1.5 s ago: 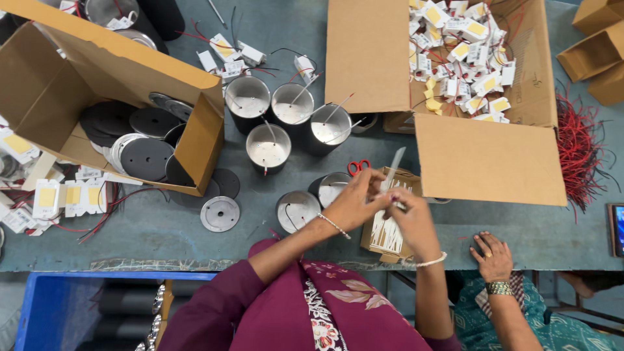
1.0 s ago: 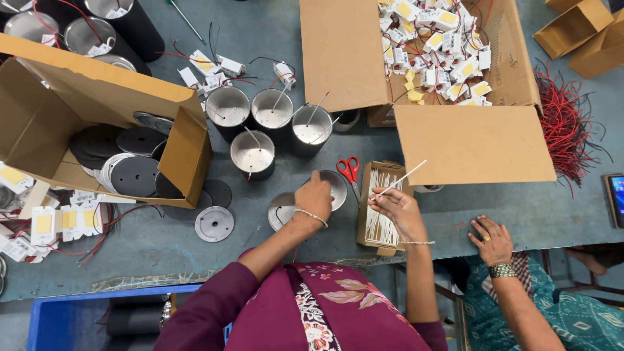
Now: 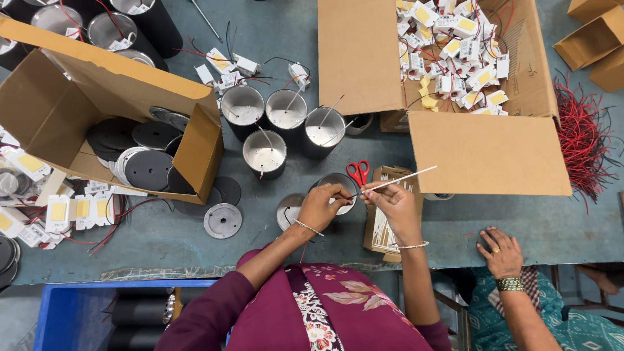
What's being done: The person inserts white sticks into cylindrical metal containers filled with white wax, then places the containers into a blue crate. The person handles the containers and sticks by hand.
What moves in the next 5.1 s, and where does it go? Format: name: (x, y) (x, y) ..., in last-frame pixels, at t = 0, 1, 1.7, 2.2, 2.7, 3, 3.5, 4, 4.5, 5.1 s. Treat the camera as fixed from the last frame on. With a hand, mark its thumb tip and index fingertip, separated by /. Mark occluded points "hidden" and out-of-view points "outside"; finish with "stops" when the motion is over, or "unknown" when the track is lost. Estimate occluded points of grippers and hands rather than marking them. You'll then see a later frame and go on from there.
thin white stick: (400, 179) (389, 193) (340, 196) (351, 194) (354, 186) (364, 180) (370, 176) (359, 184) (355, 175) (365, 195)
left hand: (350, 201)/(348, 197) (347, 207)/(348, 199) (334, 201)/(335, 197) stops

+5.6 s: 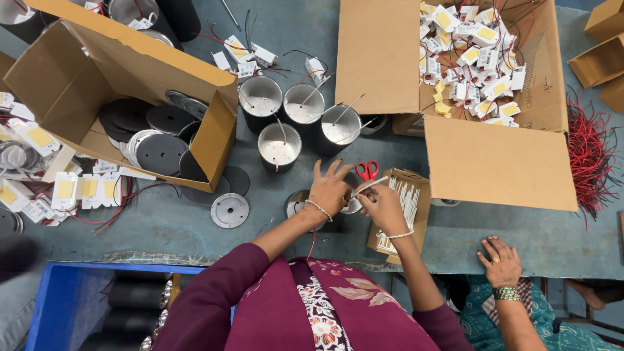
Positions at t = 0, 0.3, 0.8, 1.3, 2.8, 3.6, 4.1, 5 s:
thin white stick: (371, 185) (375, 192) (369, 188) (369, 189) (361, 193) (357, 193) stops
left hand: (345, 202)/(345, 201) (345, 191)/(344, 190) (345, 191)/(345, 188) (351, 191)/(349, 189) (347, 204)/(349, 199) (353, 191)/(353, 190) (297, 204)/(300, 194) (300, 216)/(301, 209)
right hand: (516, 240)/(491, 226) (516, 241)/(492, 226) (516, 238)/(491, 224) (516, 237)/(492, 224) (366, 192)/(367, 192) (367, 197)/(370, 194) (395, 233)/(408, 232) (402, 238)/(403, 238)

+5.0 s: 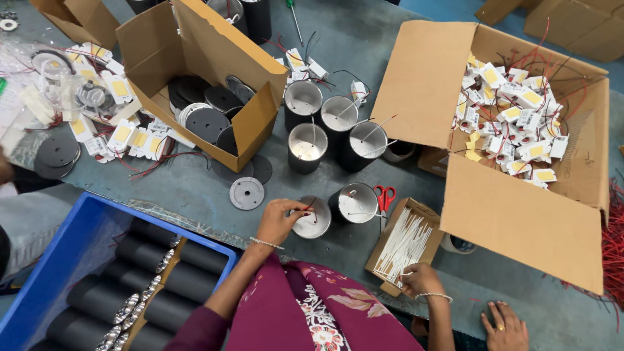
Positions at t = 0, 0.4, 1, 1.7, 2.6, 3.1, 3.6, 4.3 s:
thin white stick: hidden (412, 255) (436, 227) (362, 182) (352, 192) (350, 195) (357, 186) (344, 201)
thin white stick: hidden hidden (451, 236) (370, 183) (355, 190) (365, 190) (362, 186) (350, 199)
left hand: (306, 214)/(309, 208) (305, 209)/(302, 202) (312, 209)/(319, 204) (319, 214)/(323, 210) (317, 211)/(320, 207) (318, 211)/(320, 207) (318, 211)/(320, 208) (317, 217)/(318, 206)
right hand: (400, 277)/(401, 277) (422, 279)/(422, 279) (419, 256)/(412, 249) (338, 200)/(336, 197) (328, 209)/(327, 208) (333, 203)/(330, 201) (335, 205)/(332, 202) (329, 212)/(326, 207)

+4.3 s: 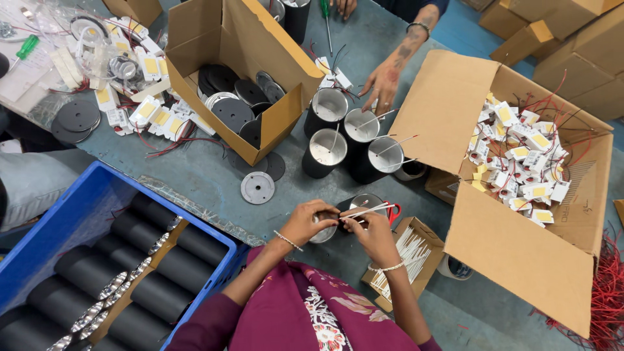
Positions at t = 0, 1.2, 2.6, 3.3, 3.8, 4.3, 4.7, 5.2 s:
thin white stick: (364, 212) (321, 213) (333, 217) (340, 215) (342, 217) (339, 216) (340, 216) (331, 227)
thin white stick: (370, 211) (327, 211) (339, 215) (320, 209) (330, 208) (328, 204) (331, 206) (366, 204)
left hand: (334, 223)/(335, 213) (323, 224)/(327, 221) (326, 220)/(323, 220) (331, 227)/(329, 220) (326, 223)/(324, 219) (325, 220)/(323, 219) (318, 221)/(320, 217) (315, 220)/(318, 214)
right hand: (347, 220)/(344, 215) (334, 224)/(333, 223) (337, 222)/(332, 218) (333, 219)/(330, 217) (338, 219)/(336, 216) (336, 218)/(334, 218) (335, 219)/(333, 215) (352, 206)/(342, 203)

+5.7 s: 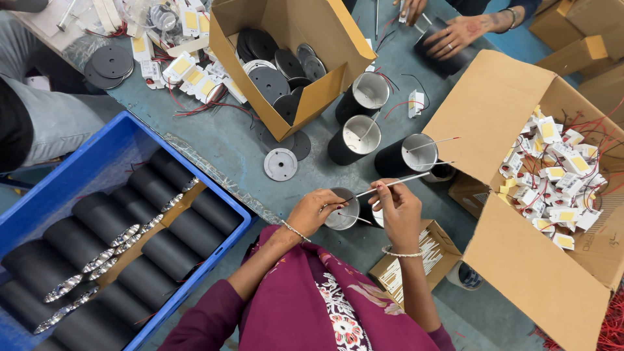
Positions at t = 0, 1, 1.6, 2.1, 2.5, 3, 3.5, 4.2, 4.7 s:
black cylindrical metal container: (377, 207) (377, 207) (377, 207) (377, 207) (377, 207) (377, 207) (377, 207) (402, 198) (405, 170)
black cylindrical metal container: (339, 209) (339, 209) (339, 209) (339, 209) (339, 209) (339, 209) (334, 212) (362, 185) (367, 165)
thin white stick: (393, 184) (386, 185) (371, 196) (349, 201) (343, 196) (350, 204) (357, 212) (389, 183) (393, 157)
left hand: (339, 207)/(344, 203) (339, 207)/(343, 204) (337, 207)/(343, 205) (333, 206)/(335, 199) (325, 205)/(321, 202) (325, 207)/(324, 199) (319, 242)/(318, 186) (359, 207)/(339, 155) (365, 187)/(351, 139)
right hand: (380, 184)/(374, 185) (376, 183)/(369, 180) (362, 199)/(355, 191) (343, 203)/(342, 198) (338, 203)/(338, 199) (328, 202)/(328, 201) (363, 236)/(367, 238) (381, 216)/(423, 187) (390, 192)/(410, 163)

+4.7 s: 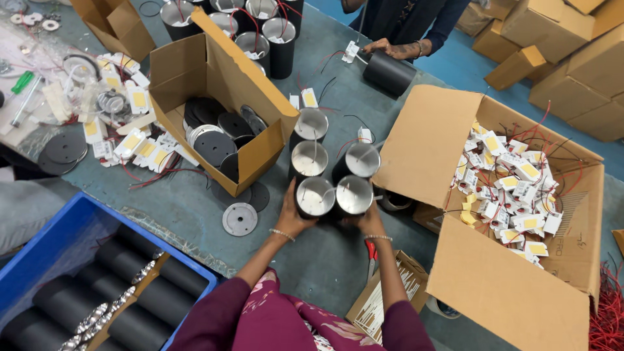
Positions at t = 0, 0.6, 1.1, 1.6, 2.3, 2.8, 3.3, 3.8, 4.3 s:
black cylindrical metal container: (352, 198) (345, 153) (345, 153) (345, 153) (345, 153) (345, 153) (345, 153) hidden hidden
black cylindrical metal container: (313, 199) (318, 180) (316, 167) stops
black cylindrical metal container: (103, 291) (103, 291) (103, 291) (103, 291) (9, 276) (128, 269) (319, 235) (344, 230) (337, 229)
black cylindrical metal container: hidden (80, 280) (80, 280) (80, 280) (80, 280) (80, 280) (80, 280) (90, 273) (91, 271)
left hand: (317, 220)/(293, 177) (318, 204)/(291, 175) (140, 286)/(137, 280) (72, 293)/(44, 316) (88, 272)/(70, 302) (163, 316)/(164, 270) (113, 231)/(109, 231) (101, 249)/(82, 243) (106, 254)/(87, 235)
right hand: (344, 221)/(359, 189) (322, 240)/(336, 224) (303, 275)/(308, 259) (294, 273)/(299, 262) (282, 288)/(286, 279) (166, 302)/(185, 256) (303, 248)/(339, 234) (325, 243)/(361, 242) (303, 262)/(320, 254)

